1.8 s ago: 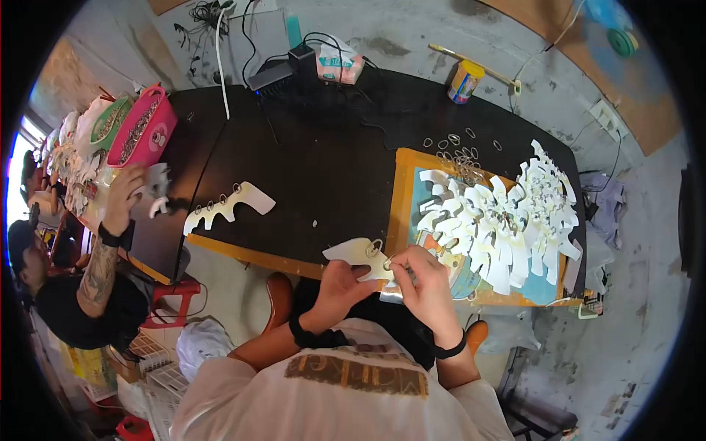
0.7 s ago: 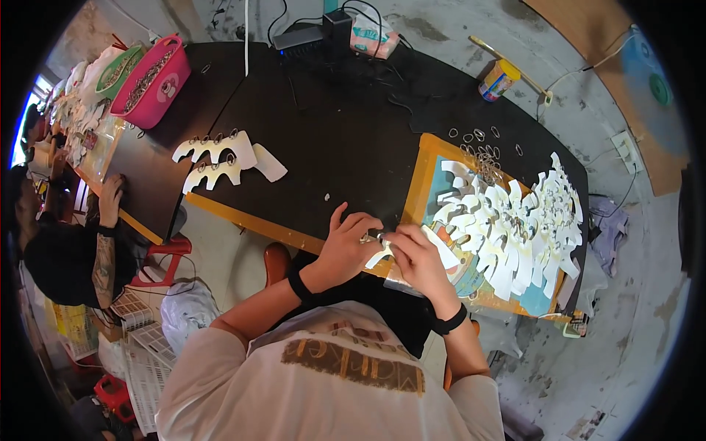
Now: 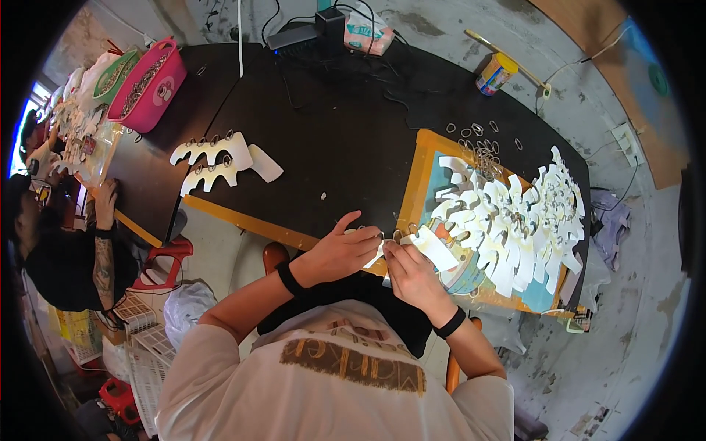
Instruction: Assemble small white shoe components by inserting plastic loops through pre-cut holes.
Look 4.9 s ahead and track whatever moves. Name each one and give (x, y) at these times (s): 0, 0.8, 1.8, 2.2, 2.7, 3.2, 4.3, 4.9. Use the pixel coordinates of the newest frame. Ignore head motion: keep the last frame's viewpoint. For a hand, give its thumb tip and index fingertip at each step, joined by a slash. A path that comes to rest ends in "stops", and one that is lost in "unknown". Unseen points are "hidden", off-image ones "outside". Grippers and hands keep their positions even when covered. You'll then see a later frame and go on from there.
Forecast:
white shoe piece with loops: (410, 243) (407, 243) (376, 261) (374, 266) (378, 229) (373, 246) (362, 232) (381, 250)
left hand: (368, 252)/(375, 248) (360, 256)/(367, 249) (371, 254)/(371, 242) (368, 256)/(366, 250) (342, 211)/(360, 221) (371, 253)/(375, 269) (353, 225)/(350, 217) (376, 266)/(368, 218)
right hand: (395, 266)/(392, 252) (387, 268)/(386, 251) (385, 258)/(391, 252) (385, 262)/(390, 258) (393, 242)/(398, 241) (392, 238)/(386, 256) (376, 232)/(381, 224) (409, 251)/(410, 247)

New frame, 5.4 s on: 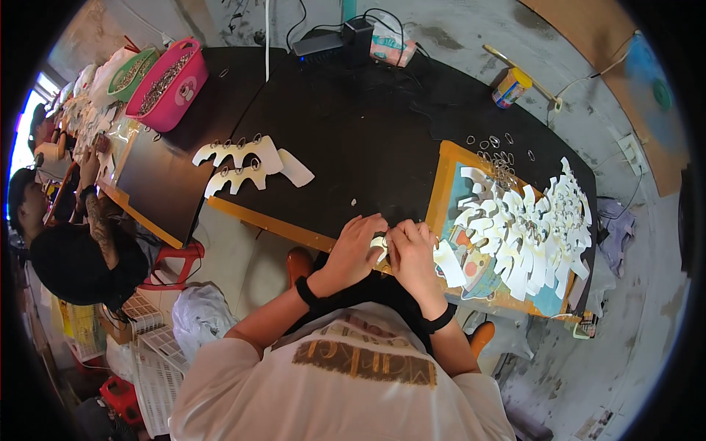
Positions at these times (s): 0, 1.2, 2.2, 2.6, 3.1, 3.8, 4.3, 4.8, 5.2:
white shoe piece with loops: (383, 246) (389, 258) (388, 256) (416, 252) (420, 255) stops
left hand: (381, 250)/(386, 226) (383, 252)/(386, 250) (380, 245)/(384, 242) (376, 244)/(391, 235) (372, 256)/(377, 249) (368, 254)/(379, 249) (370, 250)/(370, 247) (371, 255)/(379, 252) (368, 252)/(376, 252)
right hand: (394, 243)/(393, 235) (399, 256)/(394, 246) (393, 267)/(394, 253) (389, 271)/(392, 259) (387, 273)/(388, 252) (389, 273)/(387, 256) (387, 259)/(387, 242) (395, 266)/(393, 250) (388, 264)/(387, 255)

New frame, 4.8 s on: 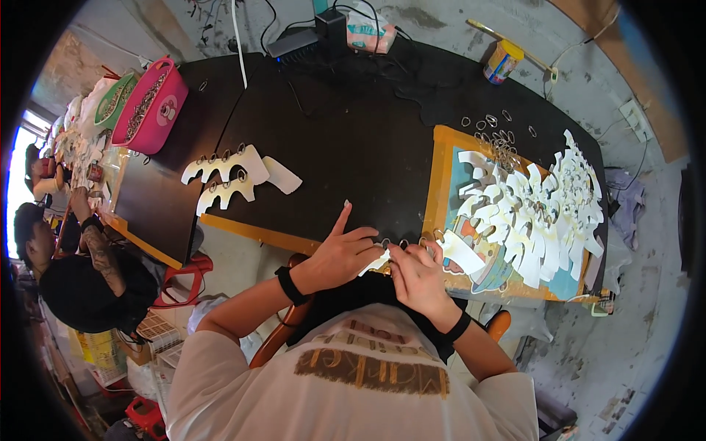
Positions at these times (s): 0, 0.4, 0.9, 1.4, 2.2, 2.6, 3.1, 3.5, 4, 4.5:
white shoe piece with loops: (425, 248) (427, 245) (391, 253) (388, 259) (398, 299) (401, 264) (405, 283) (397, 270) (394, 252) (399, 244)
left hand: (373, 255)/(381, 250) (370, 252)/(378, 251) (375, 265)/(376, 259) (376, 254)/(382, 241) (400, 282)/(399, 294) (401, 267)/(410, 268) (399, 274)/(408, 274) (371, 253)/(396, 246) (393, 244)/(396, 242) (391, 243)/(388, 233)
right hand: (398, 264)/(395, 248) (391, 263)/(389, 253) (399, 250)/(399, 237) (392, 259)/(390, 245) (417, 296)/(424, 299) (418, 269)/(423, 271) (415, 255)/(407, 271) (416, 268)/(409, 270) (408, 272)/(414, 254) (416, 259)/(433, 252)

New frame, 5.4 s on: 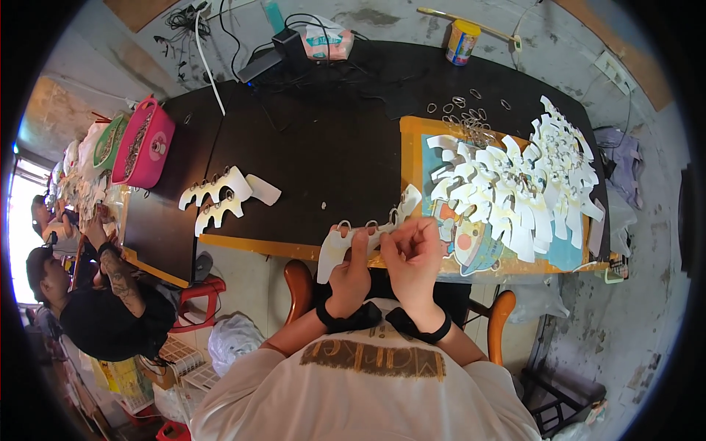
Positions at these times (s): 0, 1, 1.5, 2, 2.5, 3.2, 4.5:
white shoe piece with loops: (370, 237) (373, 252) (371, 259) (360, 256) (348, 233) (346, 226) (339, 216)
left hand: (360, 234)/(357, 230) (372, 239)/(380, 260) (363, 238)/(374, 256) (303, 237)/(380, 245) (369, 240)/(367, 229) (373, 229)/(368, 222) (362, 214)/(361, 210)
right hand: (384, 234)/(397, 235) (387, 266)/(392, 268) (384, 265)/(385, 269) (388, 257)/(389, 257) (419, 228)/(422, 215) (396, 227)/(396, 220) (386, 215)/(389, 207)

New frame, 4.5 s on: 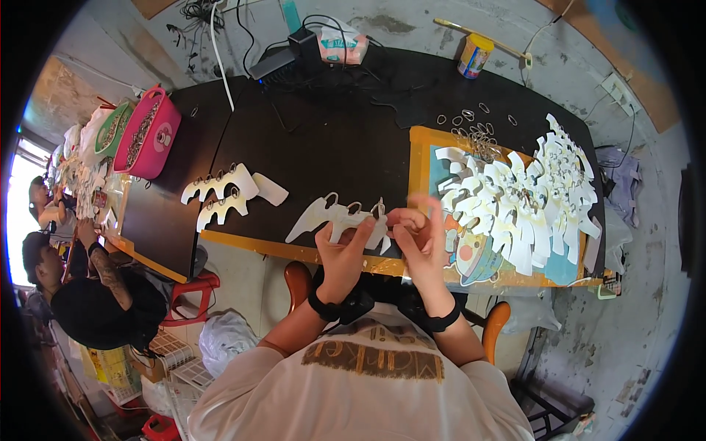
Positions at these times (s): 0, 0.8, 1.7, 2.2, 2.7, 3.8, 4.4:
white shoe piece with loops: (347, 220) (352, 216) (373, 233) (380, 239) (377, 235) (387, 235) (380, 226)
left hand: (370, 220)/(369, 216) (370, 221)/(367, 214) (377, 242)/(388, 244) (368, 233)/(382, 226) (401, 250)/(399, 238) (398, 258)/(397, 243) (385, 231)/(392, 227)
right hand: (394, 223)/(398, 215) (403, 210)/(408, 204) (408, 239)/(392, 252) (409, 254)/(410, 258) (418, 247)/(425, 234) (408, 248)/(415, 247) (405, 255)/(403, 253)

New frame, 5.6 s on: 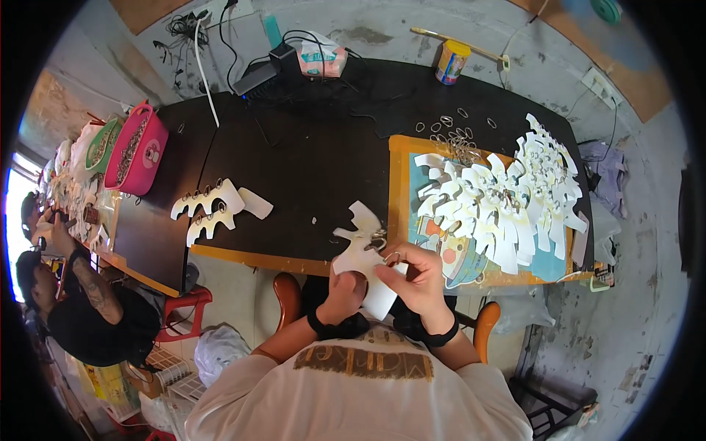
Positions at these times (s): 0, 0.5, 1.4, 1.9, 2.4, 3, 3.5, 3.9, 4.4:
white shoe piece with loops: (364, 259) (372, 262) (366, 249) (372, 254) (376, 251) (374, 251) (488, 217) (483, 224) (504, 228)
stack of white shoe pieces: (514, 212) (514, 212) (514, 212) (514, 212) (514, 212) (514, 212) (514, 212) (501, 179) (507, 162)
left hand: (357, 259)/(370, 242) (363, 252)/(376, 262) (376, 250)/(376, 240) (380, 269)/(377, 248) (366, 257)/(372, 240) (380, 247)/(384, 252) (302, 228)/(313, 226) (316, 238)/(323, 235) (325, 237)/(329, 235)
right hand: (379, 267)/(386, 265) (387, 261)/(386, 267) (416, 262)/(410, 248) (388, 244)/(388, 257) (398, 248)/(393, 244) (396, 266)/(407, 231) (520, 225)/(517, 200) (480, 200)/(488, 164) (511, 184)/(511, 165)

